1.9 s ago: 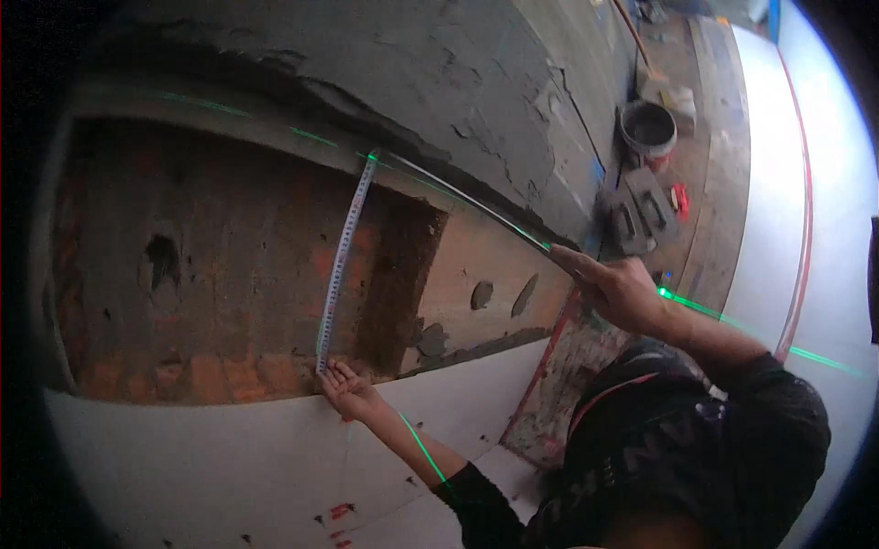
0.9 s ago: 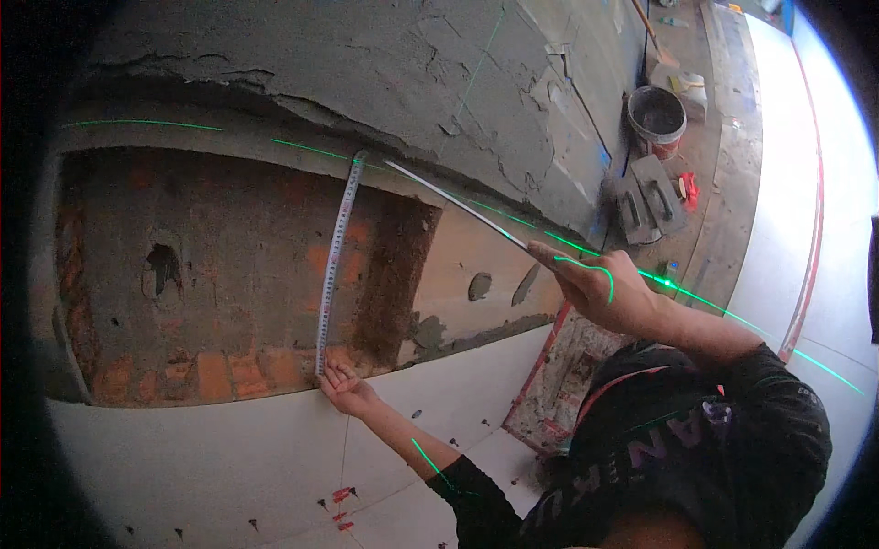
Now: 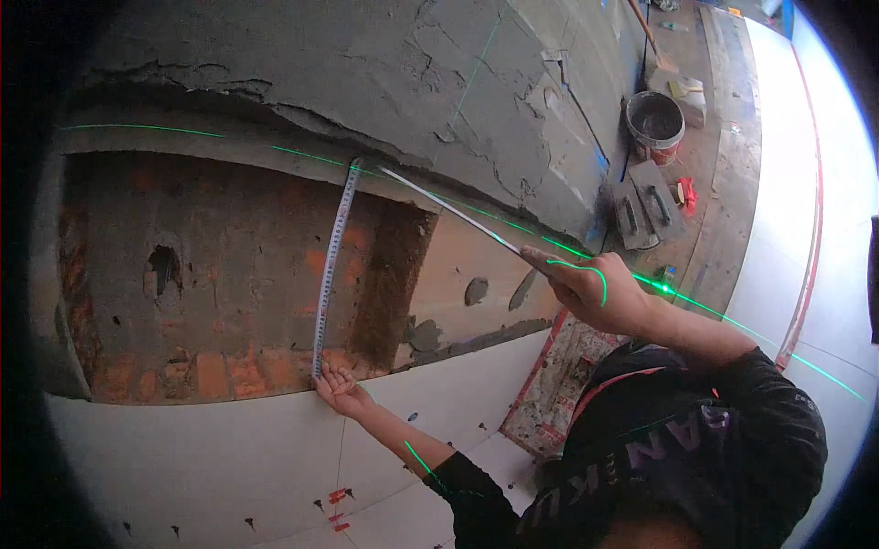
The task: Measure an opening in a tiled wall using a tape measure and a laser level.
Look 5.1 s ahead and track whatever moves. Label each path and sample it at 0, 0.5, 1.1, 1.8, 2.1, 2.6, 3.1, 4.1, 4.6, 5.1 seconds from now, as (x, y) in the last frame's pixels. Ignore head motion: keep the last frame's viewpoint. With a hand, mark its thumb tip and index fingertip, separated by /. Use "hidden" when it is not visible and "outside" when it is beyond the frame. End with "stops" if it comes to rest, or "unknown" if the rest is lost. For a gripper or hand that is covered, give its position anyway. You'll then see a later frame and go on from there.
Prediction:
steel tape measure: (353, 176) (356, 175) (352, 178) (354, 177) (353, 178) (352, 181) (352, 182) (354, 179) (354, 178) (364, 231)
right hand: (564, 286)/(530, 246) (566, 287)/(534, 250) (563, 288)/(532, 252) (567, 289)/(536, 252) (568, 292)/(536, 253) (562, 286)/(532, 253) (564, 285)/(534, 254) (566, 287)/(538, 255) (565, 287)/(537, 256) (571, 299)/(543, 274)

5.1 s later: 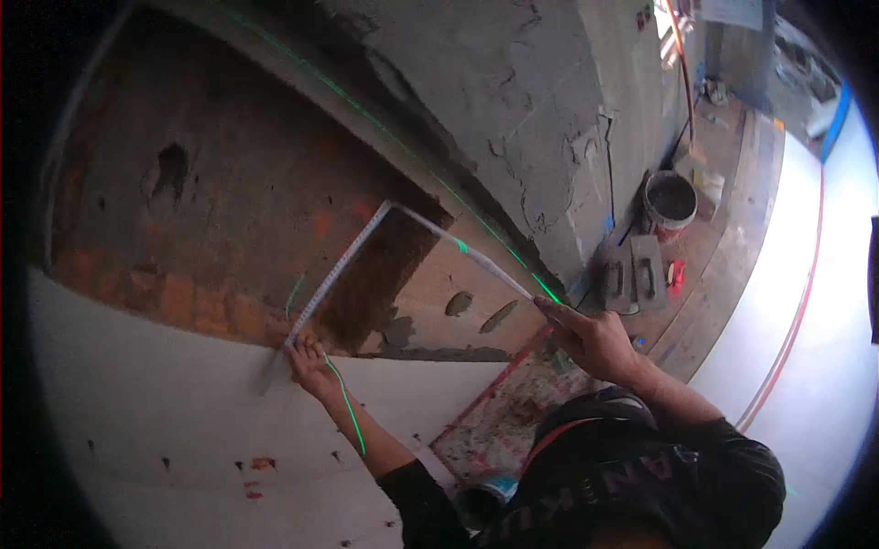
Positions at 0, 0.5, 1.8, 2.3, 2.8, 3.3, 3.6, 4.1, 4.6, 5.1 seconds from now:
steel tape measure: (386, 207) (467, 358) (513, 395) (495, 409) (508, 430) (524, 444) (533, 428) (538, 425) (543, 423) (548, 420)
left hand: (287, 352)/(291, 338) (367, 419)/(363, 412) (455, 355)/(463, 351) (478, 381)/(485, 378) (478, 403)/(487, 402) (502, 435)/(503, 432) (500, 429)/(498, 432) (529, 432)/(526, 428) (527, 431)/(522, 432) (534, 424)/(530, 419)
right hand: (564, 333)/(546, 303) (621, 368)/(615, 363) (642, 375)/(640, 386) (636, 380)/(639, 386) (622, 424)/(624, 431) (620, 465)/(622, 470) (617, 455)/(623, 455) (607, 416)/(611, 409) (612, 417)/(616, 414) (620, 430)/(625, 434)

